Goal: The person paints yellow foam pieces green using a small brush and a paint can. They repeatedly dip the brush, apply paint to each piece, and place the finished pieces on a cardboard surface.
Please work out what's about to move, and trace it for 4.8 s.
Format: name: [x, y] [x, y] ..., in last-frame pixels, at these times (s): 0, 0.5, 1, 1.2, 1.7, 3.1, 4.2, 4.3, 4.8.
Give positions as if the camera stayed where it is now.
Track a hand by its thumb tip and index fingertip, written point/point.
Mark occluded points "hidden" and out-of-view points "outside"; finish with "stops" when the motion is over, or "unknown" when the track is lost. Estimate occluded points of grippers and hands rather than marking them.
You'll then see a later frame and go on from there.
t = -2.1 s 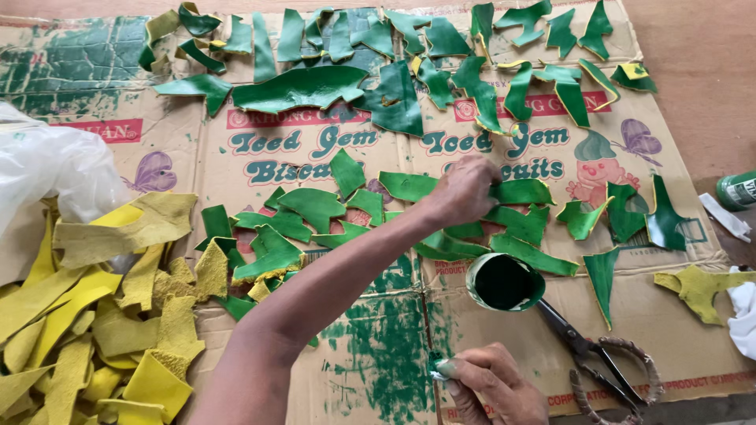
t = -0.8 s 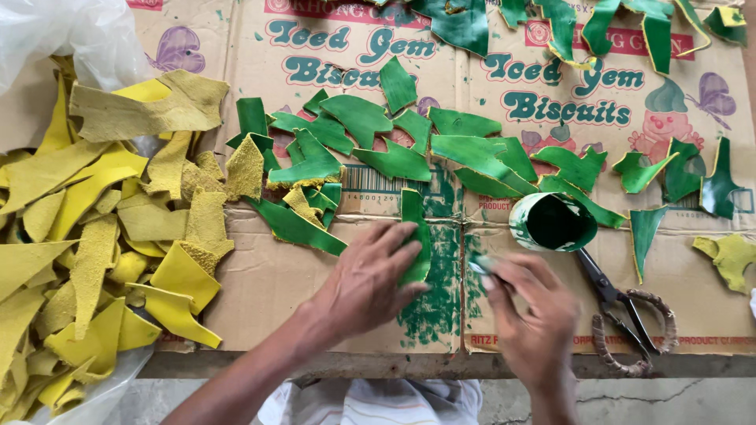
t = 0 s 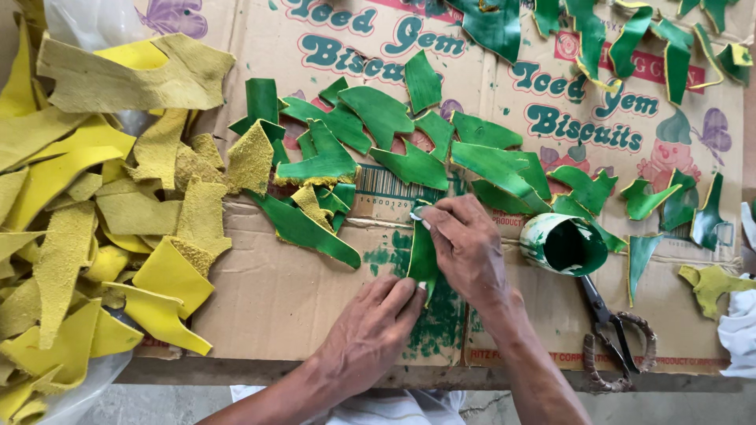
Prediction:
small paint-soaked dauber: [419, 213] [412, 269] [409, 294] [412, 301] [418, 307] [431, 222] [435, 300] [433, 304] [439, 311]
long green-painted foam strip: [423, 254] [424, 243] [428, 246] [426, 251] [425, 251] [433, 270] [432, 269] [432, 269] [440, 274]
left hand: [402, 327]/[420, 287] [384, 272]/[401, 242] [386, 239]/[423, 204] [388, 259]/[421, 212] [398, 286]/[418, 203] [398, 305]/[422, 224] [405, 325]/[419, 223] [404, 325]/[422, 223] [409, 327]/[431, 239]
right hand: [429, 221]/[424, 207] [429, 282]/[415, 265] [439, 309]/[416, 291] [446, 318]/[417, 297] [448, 324]/[422, 304] [442, 231]/[440, 216] [448, 308]/[441, 292] [448, 315]/[439, 298] [452, 319]/[442, 300]

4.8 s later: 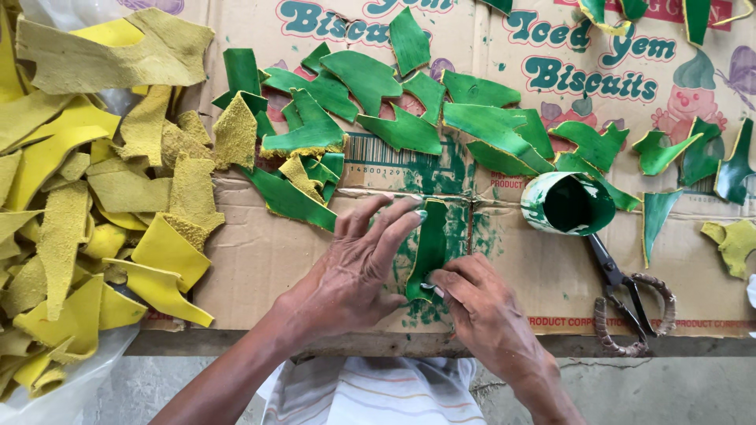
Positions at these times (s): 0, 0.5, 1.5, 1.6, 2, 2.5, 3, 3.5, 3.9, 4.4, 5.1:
small paint-soaked dauber: [430, 287] [431, 287] [426, 206] [418, 203] [425, 270] [422, 305] [414, 201] [434, 268] [406, 223] [404, 306] [449, 315]
long green-painted foam strip: [429, 249] [426, 249] [417, 247] [416, 248] [414, 241] [416, 245] [413, 248] [413, 244] [412, 250] [419, 247] [427, 228]
left hand: [399, 303]/[417, 213] [398, 301]/[419, 202] [393, 296]/[403, 190] [391, 295]/[401, 189] [392, 298]/[403, 190] [392, 299]/[407, 192] [387, 296]/[399, 190] [391, 297]/[400, 188] [389, 299]/[397, 187] [373, 283]/[407, 186] [402, 273]/[438, 176]
right hand: [444, 294]/[433, 275] [442, 293]/[430, 277] [441, 216]/[437, 200] [433, 214]/[429, 198] [438, 280]/[433, 262] [438, 317]/[429, 301] [432, 209]/[424, 194] [457, 276]/[449, 260] [428, 231]/[414, 215] [422, 319]/[410, 300] [460, 320]/[465, 314]

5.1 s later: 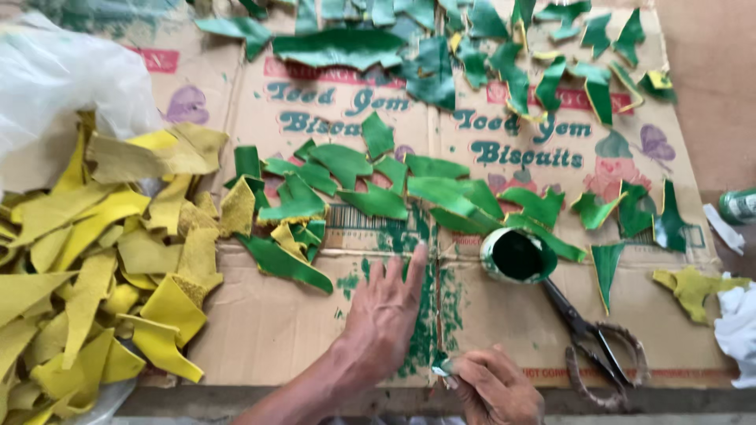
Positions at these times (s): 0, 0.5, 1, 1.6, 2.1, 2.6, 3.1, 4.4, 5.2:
small paint-soaked dauber: [442, 367] [438, 360] [441, 362] [684, 284] [693, 248] [703, 265] [648, 290] [483, 297] [478, 295]
long green-painted foam strip: [411, 283] [418, 284] [411, 289] [687, 222] [641, 154] [636, 130] stops
pointed foam piece, green with rough yellow back: [236, 209] [236, 209] [236, 209] [236, 209] [236, 209] [236, 209] [236, 209] hidden [218, 210]
left hand: [395, 328]/[415, 240] [378, 316]/[409, 245] [378, 324]/[407, 249] [634, 251]/[711, 173] [623, 184]/[661, 137] [716, 185]/[755, 158] [601, 279]/[666, 241] [250, 201]/[225, 155] [234, 224]/[209, 186]
right hand: [453, 373]/[454, 364] [442, 366]/[447, 354] [450, 365]/[457, 355] [686, 300]/[713, 286] [695, 261]/[713, 248] [706, 282]/[729, 267] [657, 311]/[679, 294] [490, 308]/[499, 296] [483, 308]/[495, 295]

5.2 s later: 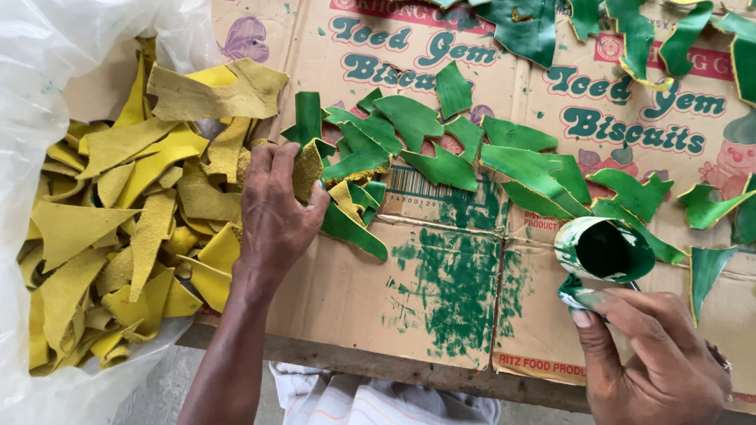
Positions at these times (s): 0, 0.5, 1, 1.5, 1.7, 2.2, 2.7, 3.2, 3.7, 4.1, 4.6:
small paint-soaked dauber: [573, 293] [576, 296] [569, 305] [540, 299] [540, 294] [563, 301] [545, 298] [496, 281] [462, 269] [487, 278] [510, 278]
pointed foam piece, green with rough yellow back: [306, 171] [340, 178] [377, 215] [430, 265] [425, 258] [430, 250] [432, 256] [429, 259] [446, 273] [449, 260] [449, 288]
left hand: [317, 185]/[296, 145] [346, 203]/[329, 157] [376, 222]/[385, 198] [439, 268]/[423, 265] [433, 263]/[421, 260] [431, 251]/[433, 236] [432, 264]/[437, 245] [429, 270]/[430, 251] [444, 292]/[446, 248] [439, 273]/[443, 252] [446, 303]/[457, 278]
right hand: [577, 307]/[595, 296] [586, 311]/[607, 311] [580, 320]/[594, 310] [547, 313]/[557, 300] [546, 309]/[559, 295] [570, 314]/[587, 305] [553, 313]/[567, 301] [500, 291]/[506, 276] [473, 284]/[473, 265] [494, 290]/[498, 274] [514, 291]/[524, 278]

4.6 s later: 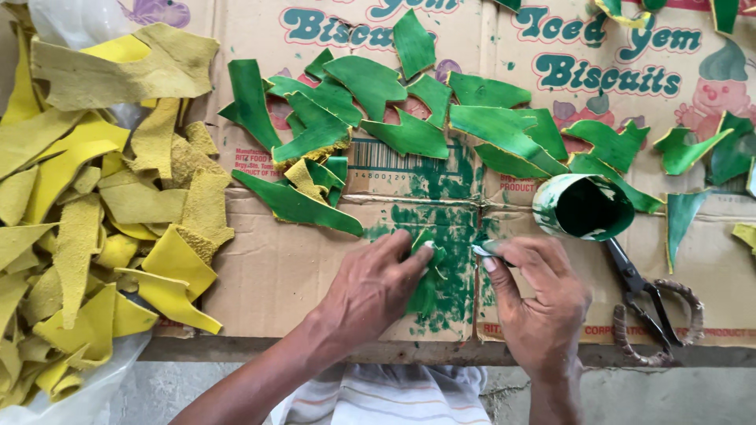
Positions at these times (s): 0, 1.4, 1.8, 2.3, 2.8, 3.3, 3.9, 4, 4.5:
small paint-soaked dauber: [482, 248] [426, 206] [422, 211] [416, 239] [416, 252] [431, 278] [438, 287] stops
pointed foam piece, green with rough yellow back: [423, 269] [431, 239] [430, 243] [427, 239] [430, 240] [437, 241] [442, 245] [442, 246] [448, 240]
left hand: [418, 278]/[427, 250] [427, 315]/[439, 266] [420, 326]/[436, 281] [402, 302]/[416, 270] [384, 251]/[413, 181] [399, 232]/[444, 186] [408, 243]/[446, 209] [413, 242]/[448, 207] [418, 248]/[444, 204]
right hand: [487, 260]/[496, 246] [437, 213]/[434, 199] [435, 219]/[431, 207] [434, 248]/[420, 231] [436, 257]/[421, 242] [461, 293]/[435, 269] [463, 300]/[442, 277] [467, 303]/[443, 279] [470, 303]/[446, 277]

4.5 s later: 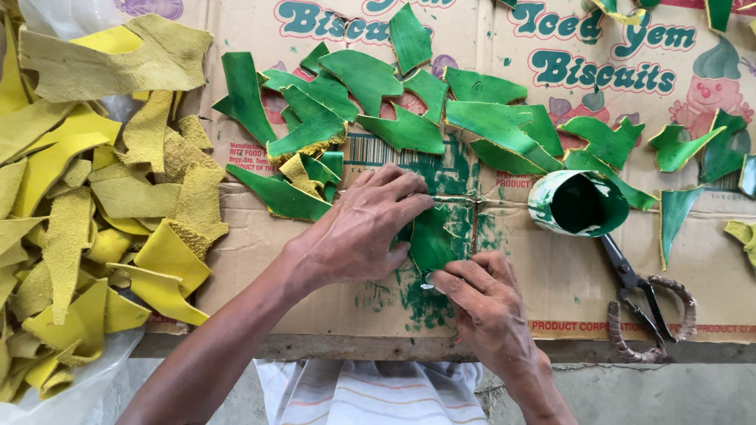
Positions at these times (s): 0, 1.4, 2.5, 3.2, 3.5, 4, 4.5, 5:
small paint-soaked dauber: [428, 283] [432, 220] [428, 292] [444, 254] [431, 285] [439, 280] [583, 200] [591, 198]
right hand: [456, 300]/[433, 275] [445, 232]/[439, 214] [445, 300]/[431, 284] [470, 263]/[458, 251] [456, 291]/[433, 273] [456, 279]/[436, 272] [599, 207]/[591, 194] [607, 214]/[598, 190]

